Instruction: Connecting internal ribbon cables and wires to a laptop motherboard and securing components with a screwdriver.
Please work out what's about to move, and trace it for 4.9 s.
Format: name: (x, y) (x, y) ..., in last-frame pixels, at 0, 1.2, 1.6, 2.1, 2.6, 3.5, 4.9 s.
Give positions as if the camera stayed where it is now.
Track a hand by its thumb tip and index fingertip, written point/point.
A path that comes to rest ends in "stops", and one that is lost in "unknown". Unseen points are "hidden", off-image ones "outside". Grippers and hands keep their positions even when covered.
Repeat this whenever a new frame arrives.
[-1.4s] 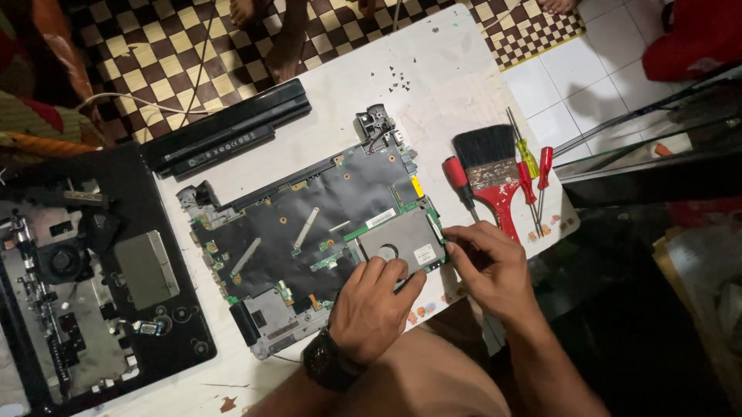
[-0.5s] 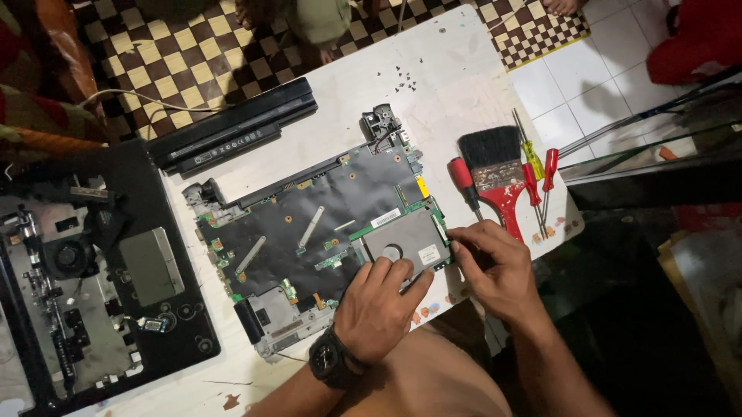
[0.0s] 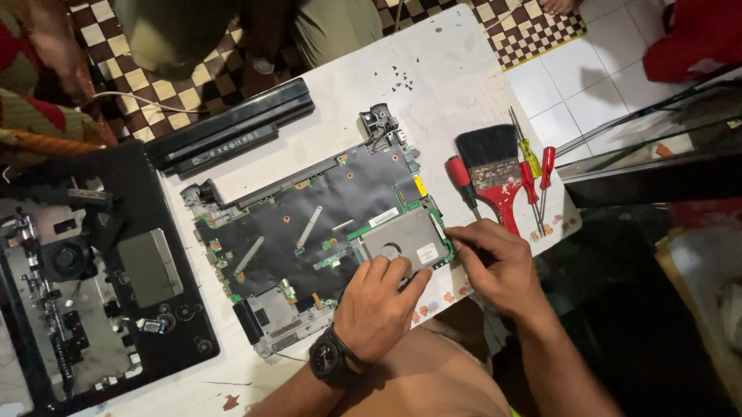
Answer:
large screwdriver with red and black handle: (465, 188) (465, 188) (465, 188) (462, 181) (546, 160) (464, 87) (459, 93)
left hand: (406, 281)/(426, 268) (396, 280)/(421, 272) (394, 280)/(421, 272) (394, 283)/(421, 274) (398, 280)/(419, 273) (402, 283)/(418, 276) (421, 285)/(410, 285)
right hand: (459, 244)/(448, 230) (476, 244)/(468, 228) (469, 187)/(478, 184) (465, 192)/(474, 188) (558, 162)/(550, 159) (457, 90)/(473, 79) (451, 97)/(467, 84)

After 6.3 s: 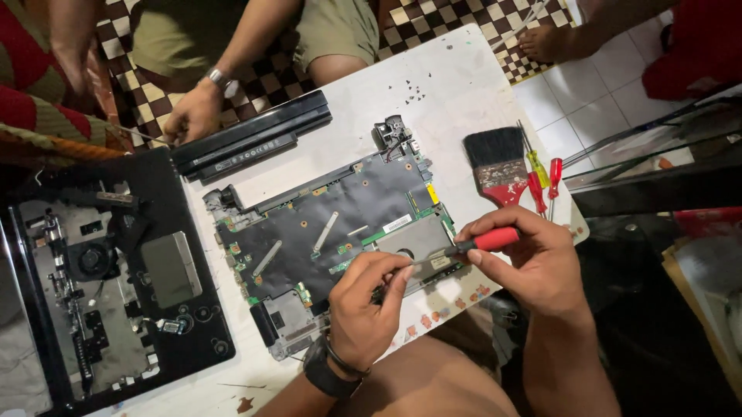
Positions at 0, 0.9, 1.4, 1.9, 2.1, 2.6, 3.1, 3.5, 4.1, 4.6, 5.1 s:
large screwdriver with red and black handle: (470, 246) (474, 277) (466, 282) (491, 262) (520, 226) (515, 149) (471, 113) (460, 112) (511, 202) (500, 244) (500, 267)
tiny screw: hidden hidden hidden hidden hidden hidden hidden (422, 97) (418, 160) (415, 227) (416, 246)
left hand: (409, 270)/(409, 264) (386, 264)/(384, 251) (382, 261)/(381, 251) (385, 261)/(383, 251) (394, 261)/(391, 251) (391, 102)/(391, 87) (403, 97)/(401, 77) (394, 93)/(391, 76) (408, 187)/(424, 187) (406, 227)/(418, 224) (409, 246)/(421, 245)
right hand: (467, 253)/(473, 233) (471, 289)/(487, 270) (462, 290)/(476, 278) (486, 269)/(504, 252) (524, 226)/(533, 217) (517, 149)/(527, 138) (466, 115)/(475, 100) (452, 116)/(463, 101) (510, 207)/(520, 189) (505, 255)/(512, 235) (500, 278)/(514, 259)

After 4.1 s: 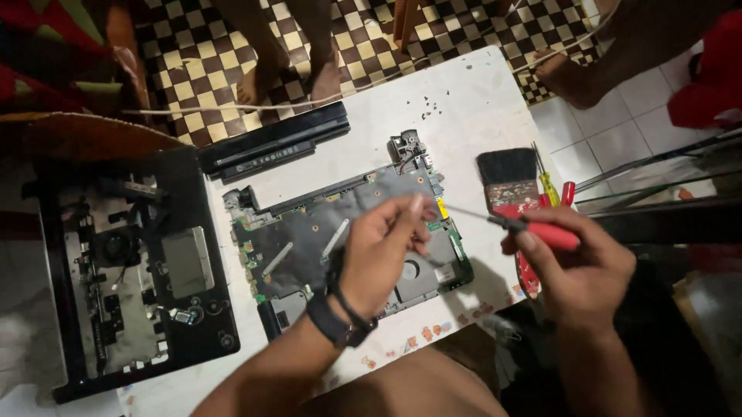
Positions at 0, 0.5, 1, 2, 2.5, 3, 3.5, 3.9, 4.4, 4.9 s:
large screwdriver with red and black handle: (519, 226) (506, 267) (504, 290) (510, 315) (487, 302) (477, 294) (460, 292) stops
tiny screw: (431, 178) (423, 243) (422, 262) (452, 298) (439, 288) (438, 286) hidden hidden hidden hidden
left hand: (419, 204)/(435, 205) (415, 242)/(426, 240) (415, 261)/(427, 261) (426, 304)/(431, 286) (416, 285)/(421, 280) (411, 286)/(421, 281) (405, 289)/(419, 281) (417, 287)/(416, 282) (412, 291)/(416, 285) (412, 290)/(420, 281)
right hand: (518, 231)/(529, 214) (509, 278)/(518, 259) (503, 300)/(518, 283) (509, 319)/(517, 310) (480, 309)/(489, 298) (494, 307)/(478, 267) (476, 304)/(458, 259) (463, 317)/(457, 269) (476, 315)/(449, 264) (463, 298)/(463, 288)

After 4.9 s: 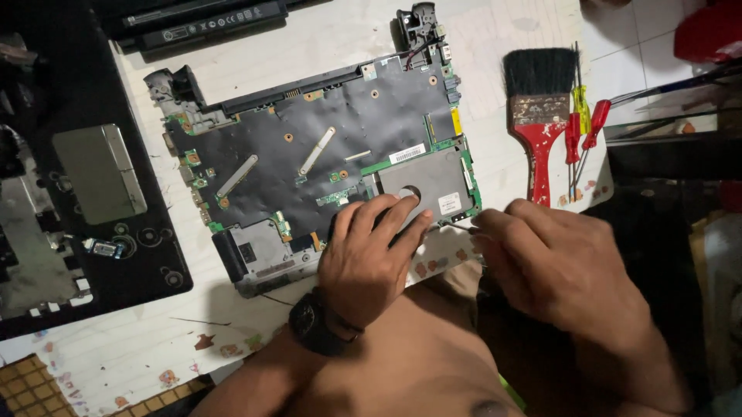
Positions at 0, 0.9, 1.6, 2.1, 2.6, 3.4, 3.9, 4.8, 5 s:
large screwdriver with red and black handle: (475, 232) (480, 236) (520, 238) (514, 234) (510, 229) (510, 227) (493, 231) (475, 237) (478, 236)
right hand: (483, 236)/(485, 223) (490, 240)/(483, 220) (520, 244)/(543, 226) (515, 236)/(532, 224) (508, 230)/(524, 219) (514, 227)/(531, 216) (503, 242)/(499, 192) (480, 251)/(490, 236) (500, 287)/(491, 217)

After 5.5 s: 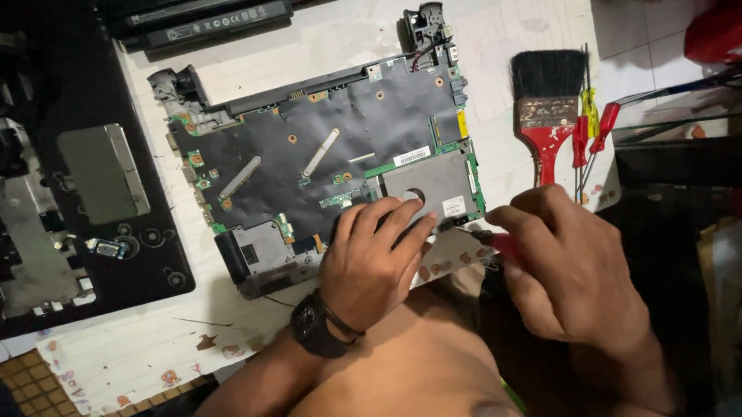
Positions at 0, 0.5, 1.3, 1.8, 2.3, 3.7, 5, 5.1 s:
large screwdriver with red and black handle: (493, 240) (479, 238) (481, 235) (479, 239) (470, 240) (546, 21) (491, 220) (484, 224)
left hand: (421, 237)/(432, 215) (413, 233)/(430, 219) (416, 234)/(430, 217) (423, 226)/(433, 215) (421, 226)/(432, 215) (422, 229)/(433, 217) (377, 229)/(379, 197) (376, 229)/(378, 200)
right hand: (511, 249)/(495, 213) (496, 262)/(473, 216) (492, 258)/(491, 237) (484, 261)/(494, 248) (480, 271)/(481, 252) (554, 29)/(561, 12) (515, 235)/(517, 204) (512, 240)/(512, 208)

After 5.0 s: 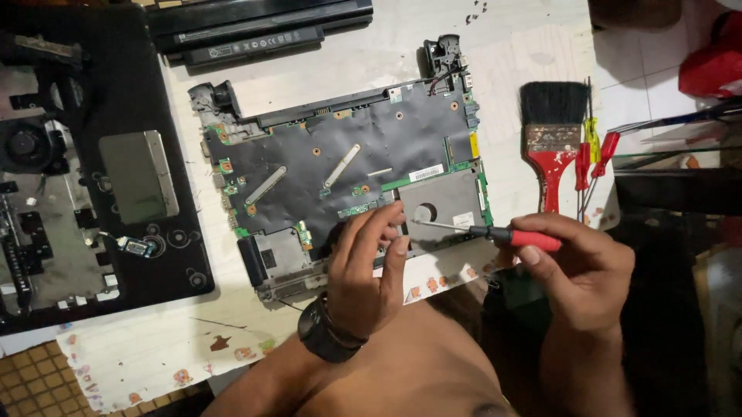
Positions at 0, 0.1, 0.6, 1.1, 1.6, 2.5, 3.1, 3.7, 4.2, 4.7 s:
large screwdriver with red and black handle: (501, 235) (494, 239) (489, 243) (484, 246) (482, 248) (499, 249) (562, 210) (554, 202) (550, 201) (545, 199)
tiny screw: (414, 221) (409, 227) (407, 231) (403, 230) (399, 230) (410, 226) (496, 195) (490, 192) stops
left hand: (396, 239)/(398, 208) (395, 238)/(396, 211) (390, 233)/(402, 226) (387, 230)/(398, 228) (383, 229)/(397, 230) (393, 232)/(409, 217) (437, 241)/(439, 227) stops
right hand: (523, 250)/(525, 221) (521, 255)/(521, 225) (510, 259)/(512, 233) (503, 266)/(505, 239) (502, 266)/(505, 241) (515, 268)/(527, 238) (581, 210)/(595, 198) (564, 201)/(579, 187) (556, 207)/(566, 186) (539, 212)/(584, 212)

